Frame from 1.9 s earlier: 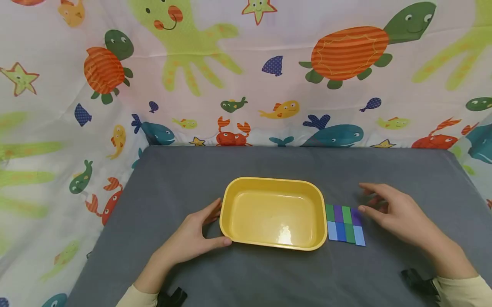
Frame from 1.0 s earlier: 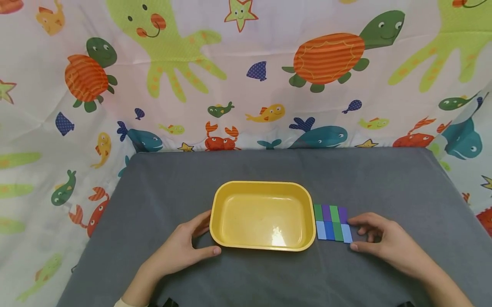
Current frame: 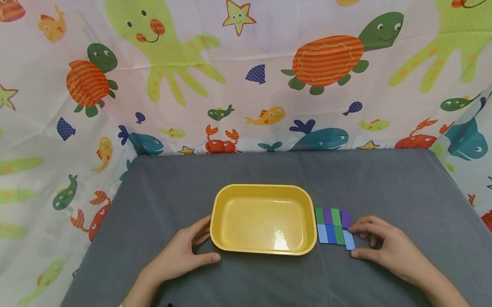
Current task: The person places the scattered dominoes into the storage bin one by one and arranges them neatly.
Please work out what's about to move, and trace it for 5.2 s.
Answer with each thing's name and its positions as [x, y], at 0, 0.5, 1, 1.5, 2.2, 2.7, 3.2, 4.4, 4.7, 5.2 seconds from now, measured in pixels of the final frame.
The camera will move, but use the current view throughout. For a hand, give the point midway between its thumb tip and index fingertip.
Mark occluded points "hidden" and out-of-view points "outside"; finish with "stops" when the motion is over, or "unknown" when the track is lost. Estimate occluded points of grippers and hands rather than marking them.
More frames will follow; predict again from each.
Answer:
light blue domino: [349, 240] [350, 241] [351, 241] [351, 236] [339, 211] [295, 202] [272, 193] [231, 189] [229, 195] [227, 200]
right hand: [348, 242] [348, 243] [349, 240] [351, 235] [339, 211] [297, 203] [274, 195] [233, 189] [232, 195] [229, 200]

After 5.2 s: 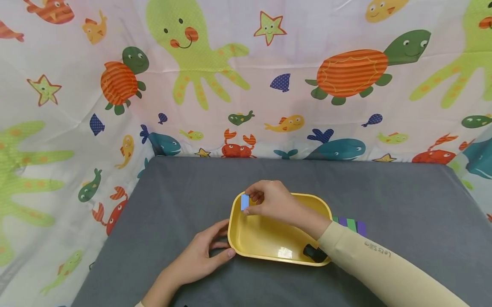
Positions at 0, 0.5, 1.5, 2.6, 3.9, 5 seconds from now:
light blue domino: [244, 203] [245, 212] [245, 216] stops
left hand: [237, 232] [240, 236] [239, 250] [239, 249] [239, 249] [239, 245]
right hand: [247, 203] [247, 213] [246, 219] [251, 226] [249, 214] [323, 189]

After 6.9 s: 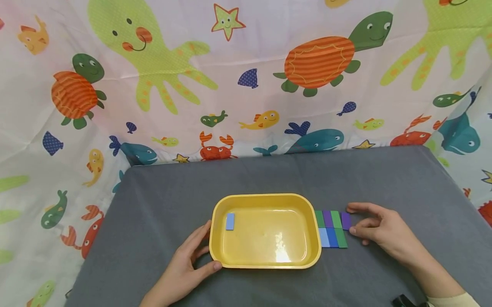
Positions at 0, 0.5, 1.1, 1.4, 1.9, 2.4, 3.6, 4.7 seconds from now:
purple domino: [346, 221] [346, 220] [347, 218] [348, 216] [345, 212] [330, 211] [268, 216] [238, 205]
right hand: [347, 217] [344, 218] [346, 215] [348, 213] [347, 209] [332, 208] [271, 214] [243, 203]

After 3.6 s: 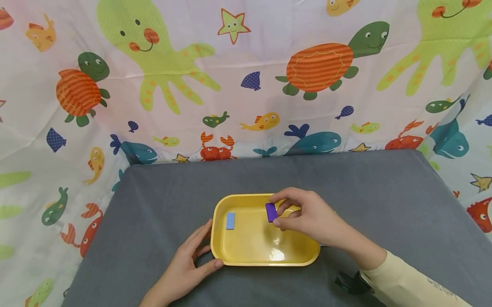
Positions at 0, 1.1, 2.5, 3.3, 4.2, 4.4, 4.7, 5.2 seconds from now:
purple domino: [271, 212] [243, 202] [238, 198] [235, 213] [243, 221] stops
right hand: [272, 212] [245, 202] [238, 199] [236, 214] [243, 223] stops

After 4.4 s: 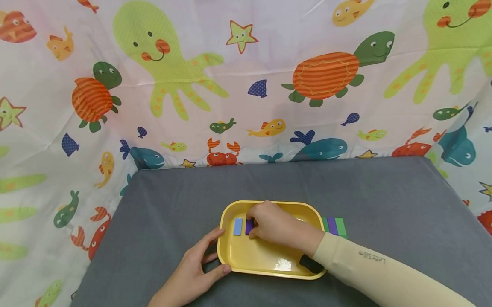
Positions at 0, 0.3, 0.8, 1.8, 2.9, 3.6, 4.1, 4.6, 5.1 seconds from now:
right hand: [249, 230] [250, 231] [250, 229] [273, 205] [336, 215] [347, 240] [347, 243] [346, 248] [345, 248]

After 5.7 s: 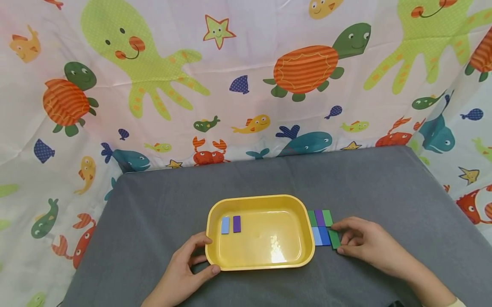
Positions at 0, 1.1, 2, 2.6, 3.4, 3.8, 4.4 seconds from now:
green domino: [334, 239] [323, 213] [275, 202] [261, 202] [249, 204] [243, 210] [238, 208]
right hand: [333, 238] [322, 214] [278, 202] [263, 202] [250, 205] [245, 211] [240, 210]

